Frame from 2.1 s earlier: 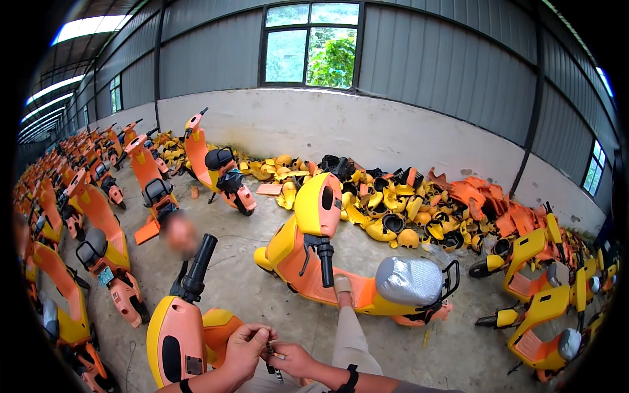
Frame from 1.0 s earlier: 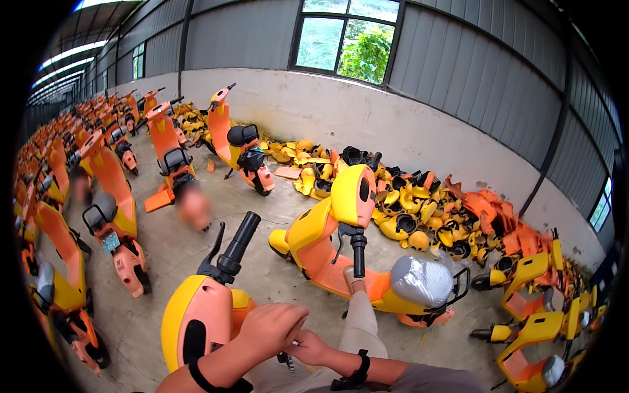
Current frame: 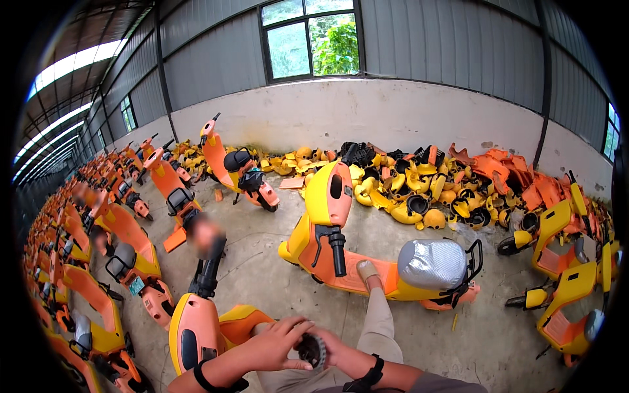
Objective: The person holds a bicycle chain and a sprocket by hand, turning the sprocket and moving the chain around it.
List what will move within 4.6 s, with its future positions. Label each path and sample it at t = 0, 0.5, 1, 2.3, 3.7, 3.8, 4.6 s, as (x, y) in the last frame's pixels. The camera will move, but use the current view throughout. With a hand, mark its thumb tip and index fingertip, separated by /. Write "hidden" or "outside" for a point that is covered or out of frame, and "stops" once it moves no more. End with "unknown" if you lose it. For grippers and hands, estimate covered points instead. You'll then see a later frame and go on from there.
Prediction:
black sprocket with silver bicycle chain: (312, 351) (304, 321) (282, 318) (294, 326) (296, 318) (285, 314) (270, 307)
left hand: (311, 369)/(312, 325) (317, 352)/(309, 318) (305, 340)/(276, 308) (312, 349)/(291, 307) (305, 341)/(279, 297) (300, 338)/(268, 292) (249, 300)/(279, 293)
right hand: (307, 328)/(297, 335) (304, 291)/(294, 297) (293, 290)/(282, 295) (292, 316)/(283, 280) (308, 302)/(297, 304) (304, 303)/(291, 308) (287, 315)/(288, 295)

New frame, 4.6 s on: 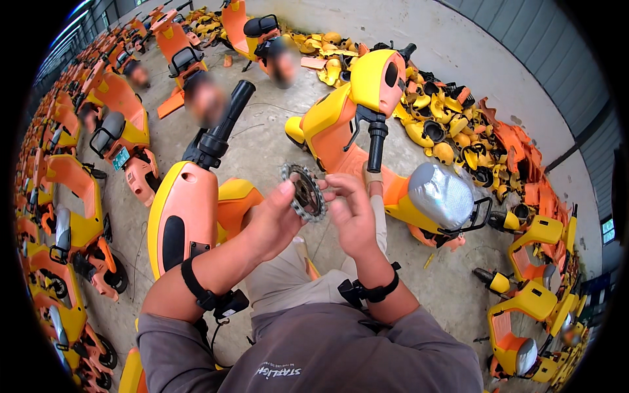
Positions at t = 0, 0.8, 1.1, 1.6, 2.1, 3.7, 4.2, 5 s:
black sprocket with silver bicycle chain: (304, 193) (314, 227) (324, 251) (352, 227) (337, 218) (352, 234) (265, 225) (272, 223)
left hand: (283, 179)/(317, 175) (291, 237)/(341, 204) (292, 282)/(353, 225) (307, 189)/(345, 203) (293, 179)/(311, 184) (314, 193)/(320, 191) (321, 208)/(320, 195) (335, 239)/(333, 221)
right hand: (325, 208)/(329, 181) (365, 145)/(350, 145) (384, 157)/(372, 155) (366, 194)/(365, 181) (381, 198)/(381, 190) (352, 228)/(354, 222) (337, 229)/(338, 222) (342, 230)/(342, 223)

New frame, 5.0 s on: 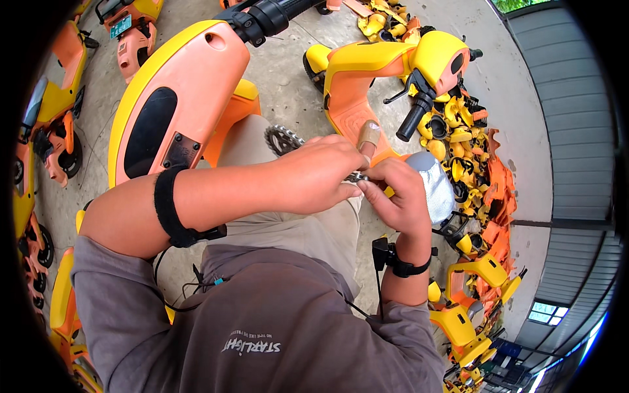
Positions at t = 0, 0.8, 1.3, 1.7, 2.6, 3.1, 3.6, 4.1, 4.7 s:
black sprocket with silver bicycle chain: (286, 142) (349, 183) (370, 191) (351, 204) (343, 203) (329, 146) (320, 135) (314, 127) (379, 59)
left hand: (355, 193)/(360, 171) (347, 197)/(354, 182) (367, 206)/(369, 191) (367, 208)/(368, 196) (357, 190)/(354, 174) (357, 157)/(355, 141) (347, 165)/(350, 152) (342, 149)/(355, 138) (325, 77)/(317, 67)
right hand: (364, 186)/(368, 178) (358, 194)/(364, 185) (377, 197)/(381, 186) (379, 204)/(383, 187) (373, 209)/(385, 206) (335, 156)/(338, 158) (306, 196)/(306, 197) (313, 154)/(314, 160) (395, 80)/(397, 95)

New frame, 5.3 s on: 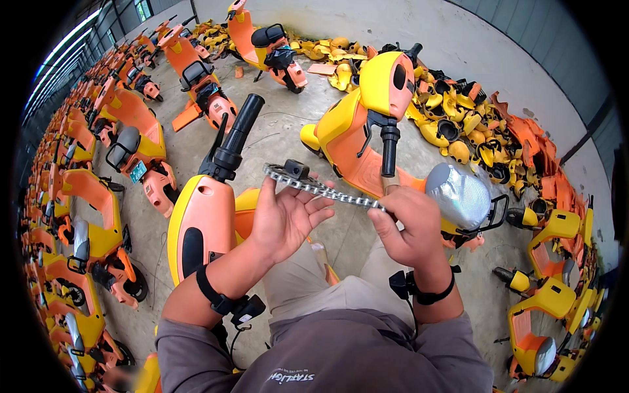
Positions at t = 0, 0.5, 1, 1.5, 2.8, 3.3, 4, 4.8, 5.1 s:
black sprocket with silver bicycle chain: (298, 180) (293, 191) (311, 219) (308, 233) (322, 241) stops
left hand: (272, 171)/(319, 177) (275, 173)/(315, 169) (306, 192)/(321, 178) (312, 200)/(322, 201) (339, 233)/(340, 221) (333, 234)/(328, 218) (325, 236)/(318, 218) (330, 232)/(326, 215) (330, 235)/(326, 218)
right hand: (372, 212)/(382, 212) (375, 245)/(385, 234) (387, 245)/(395, 232) (343, 254)/(350, 224) (332, 266)/(344, 260) (330, 262)/(340, 258) (328, 259)/(333, 252) (326, 266)/(337, 256) (322, 279)/(337, 263)

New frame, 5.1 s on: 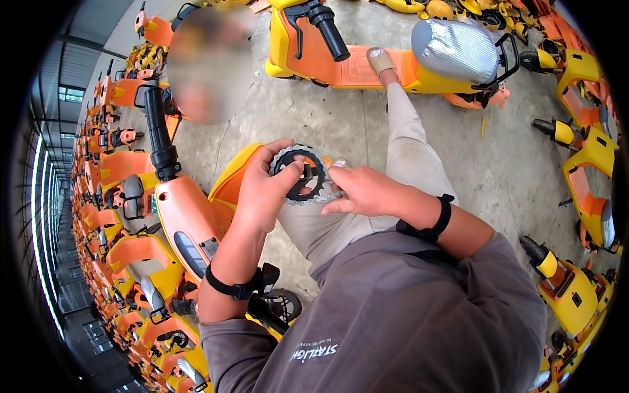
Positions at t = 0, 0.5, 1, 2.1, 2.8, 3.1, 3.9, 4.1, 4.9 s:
black sprocket with silver bicycle chain: (299, 175) (297, 173) (301, 181) (281, 91) (173, 170) (197, 165) (209, 167) (208, 163) (223, 159)
left hand: (299, 160)/(292, 143) (295, 161)/(287, 142) (299, 171)/(293, 151) (345, 198)/(324, 200) (345, 236)/(330, 232) (353, 236)/(341, 230) (346, 241)/(340, 231) (346, 235)/(338, 227) (342, 222)/(333, 215)
right hand: (325, 209)/(337, 182) (328, 195)/(331, 177) (332, 201)/(340, 188) (312, 99)/(307, 126) (203, 178)/(215, 204) (220, 177)/(228, 197) (230, 189)/(240, 205) (226, 186)/(234, 198) (233, 183)/(241, 187)

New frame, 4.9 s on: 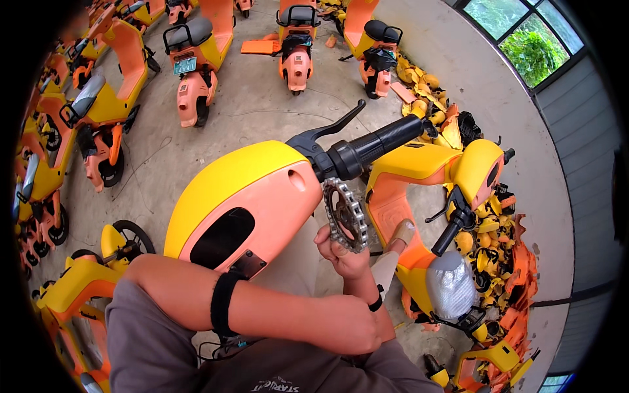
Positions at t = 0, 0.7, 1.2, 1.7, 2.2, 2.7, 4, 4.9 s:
black sprocket with silver bicycle chain: (345, 214) (332, 196) (339, 216) (348, 222) (355, 266) (337, 267) (499, 160) (454, 171)
left hand: (356, 343)/(354, 334) (358, 338)/(356, 330) (352, 335)/(349, 329) (349, 334)/(349, 329) (340, 336)/(341, 330) (338, 330)/(340, 324) (332, 326)/(335, 321) (325, 321)/(332, 310)
right hand: (334, 243)/(317, 239) (344, 236)/(321, 230) (332, 229)/(318, 222) (330, 233)/(318, 227) (356, 268)/(349, 273) (343, 268)/(337, 276) (494, 197)/(469, 188) (451, 218)/(424, 218)

